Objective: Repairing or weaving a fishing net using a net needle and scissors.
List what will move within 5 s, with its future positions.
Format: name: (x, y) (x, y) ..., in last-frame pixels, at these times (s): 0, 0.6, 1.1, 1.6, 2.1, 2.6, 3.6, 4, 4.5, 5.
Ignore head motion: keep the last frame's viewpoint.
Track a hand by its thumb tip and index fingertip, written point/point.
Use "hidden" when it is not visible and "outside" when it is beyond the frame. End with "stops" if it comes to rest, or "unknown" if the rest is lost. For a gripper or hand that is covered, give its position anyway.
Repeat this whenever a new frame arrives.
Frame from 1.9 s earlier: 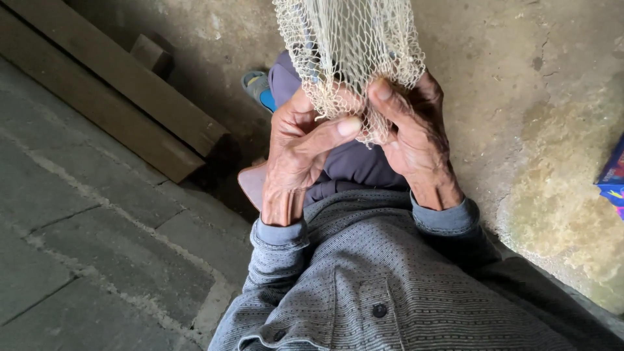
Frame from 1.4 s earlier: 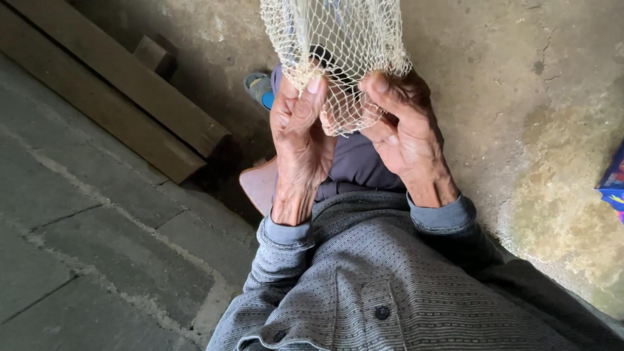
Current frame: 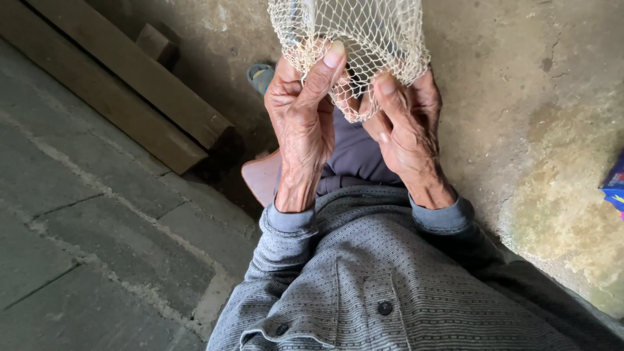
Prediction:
white fishing net: (349, 47) (349, 56) (356, 57) (357, 56) (359, 57) (377, 52) (386, 40) (390, 41) (393, 39) (404, 24)
left hand: (338, 65)/(325, 41) (331, 68)/(321, 47) (337, 60)/(337, 50) (335, 64)/(331, 40) (337, 66)/(332, 41) (280, 145)/(282, 144) (285, 200)/(283, 180) (284, 196)/(281, 180) (289, 192)/(281, 186) (282, 196)/(278, 189)
right hand: (383, 85)/(388, 62) (387, 88)/(391, 92) (391, 88)/(389, 83) (394, 86)/(393, 90) (400, 89)/(396, 88) (395, 79)/(391, 80) (407, 65)/(414, 78) (412, 61)/(418, 70) (417, 54)/(421, 59) (435, 46)/(434, 55)

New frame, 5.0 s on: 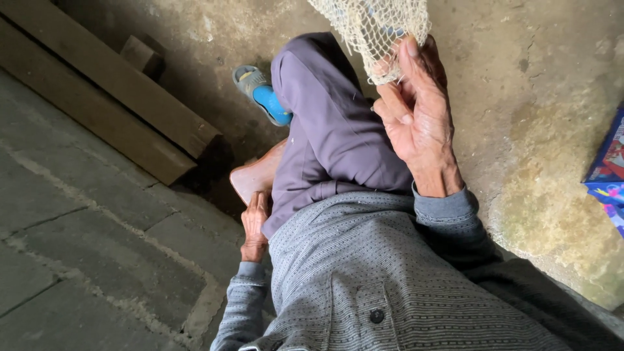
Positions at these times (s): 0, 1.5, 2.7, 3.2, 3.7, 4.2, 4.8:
white fishing net: (378, 27) (386, 2) (369, 28) (364, 37) (370, 48) (366, 49) (365, 53)
yellow-handled scissors: hidden hidden (261, 190) (259, 182) (338, 132) (336, 120) (332, 115)
thin net needle: hidden (359, 103) (358, 104) (358, 112) (366, 125) stops
left hand: (273, 203)/(268, 196) (262, 183)/(263, 167) (260, 200)/(265, 188) (267, 195)/(266, 178) (328, 143)/(322, 114) (327, 127)/(329, 106) (323, 117)/(325, 96)
right hand: (409, 47)/(409, 56) (421, 32)/(411, 34) (401, 53)/(406, 59) (393, 63)/(398, 67) (405, 80)/(403, 80) (404, 84)/(404, 88) (396, 85)/(403, 97)

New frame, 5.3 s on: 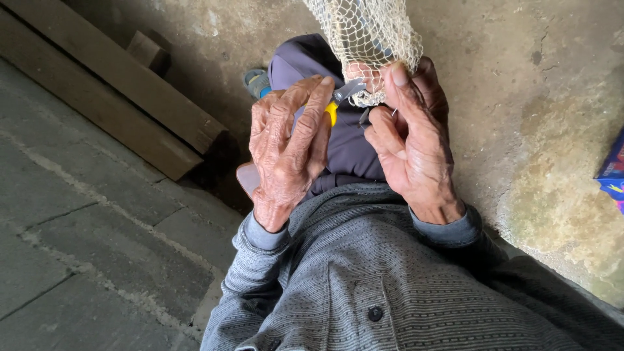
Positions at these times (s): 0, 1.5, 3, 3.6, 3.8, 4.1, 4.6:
yellow-handled scissors: (333, 103) (337, 111) (334, 130) (339, 125) (340, 125) (343, 124) (341, 129)
left hand: (326, 106)/(327, 85) (331, 122)/(331, 91) (332, 157)/(348, 130) (339, 155)/(355, 123) (340, 152)/(356, 122) (344, 150)/(361, 118) (340, 150)/(357, 125)

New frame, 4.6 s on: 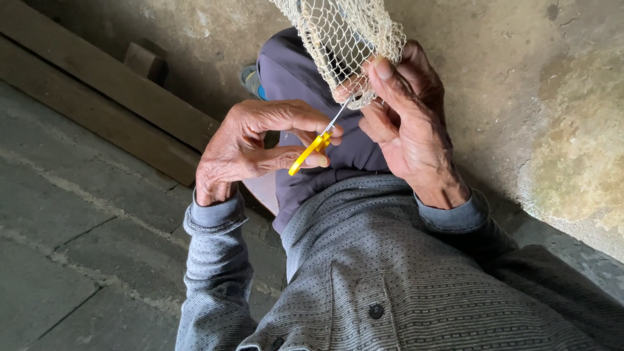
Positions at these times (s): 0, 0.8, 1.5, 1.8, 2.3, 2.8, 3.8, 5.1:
white fishing net: (345, 41) (336, 43) (340, 43) (340, 43) (348, 44) (342, 44) (327, 57) (326, 49)
yellow-handled scissors: (322, 137) (325, 133) (337, 139) (327, 140) (327, 138) (327, 135) (304, 93) (277, 118)
left hand: (323, 160)/(338, 131) (321, 155)/(344, 127) (335, 165)/(352, 122) (326, 165)/(340, 133) (329, 163)/(338, 131) (327, 150)/(340, 125) (322, 110)/(310, 82) (306, 134)/(288, 117)
right hand: (377, 68)/(399, 84) (370, 71)/(383, 86) (372, 69)/(397, 88) (379, 72)/(395, 86) (379, 72)/(396, 86) (377, 73)/(392, 86) (361, 99)/(361, 98) (368, 80)/(365, 96)

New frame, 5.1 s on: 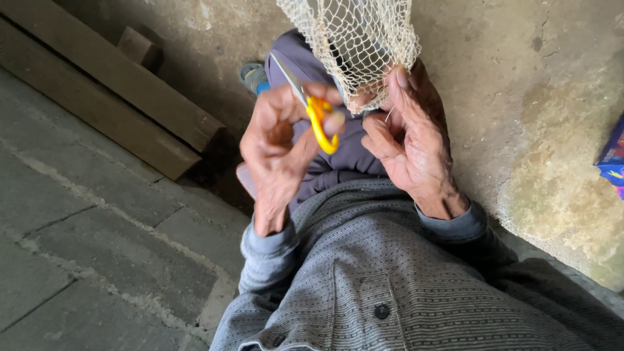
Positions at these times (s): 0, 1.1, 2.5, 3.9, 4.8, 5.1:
white fishing net: (359, 44) (378, 46) (370, 50) (380, 50) stops
yellow-handled scissors: (310, 105) (355, 153) (357, 149) (366, 162) (367, 155) (368, 154)
left hand: (337, 124)/(322, 105) (365, 182)/(362, 142) (365, 178)/(373, 142) (376, 191)/(386, 160) (374, 186)/(384, 148) (375, 184)/(385, 147)
right hand: (396, 79)/(392, 94) (405, 76)/(409, 93) (395, 77)/(404, 97) (413, 75)/(400, 88) (407, 78)/(397, 93) (404, 79)/(410, 106)

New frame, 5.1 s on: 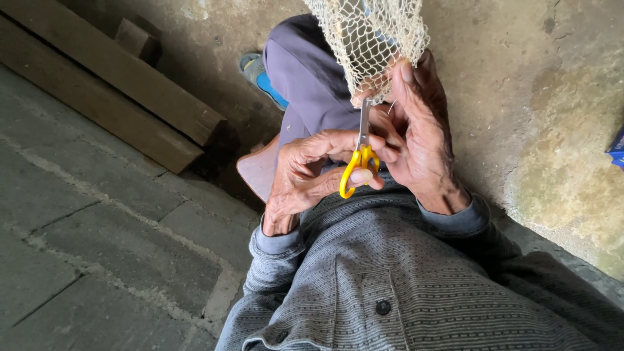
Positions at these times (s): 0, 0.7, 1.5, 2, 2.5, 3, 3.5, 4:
yellow-handled scissors: (362, 149) (362, 145) (364, 160) (366, 150) (365, 147) (368, 151) (362, 163) (302, 93)
left hand: (369, 181)/(379, 142) (369, 173)/(382, 140) (374, 187)/(388, 162) (374, 180)/(383, 146) (374, 175)/(384, 142) (373, 177)/(386, 147) (375, 190)/(382, 160) (313, 108)/(313, 85)
right hand: (400, 70)/(406, 97) (402, 72)/(415, 99) (408, 70)/(415, 96) (409, 71)/(415, 97) (409, 74)/(418, 104) (406, 73)/(414, 99) (410, 68)/(419, 96) (394, 80)/(399, 87)

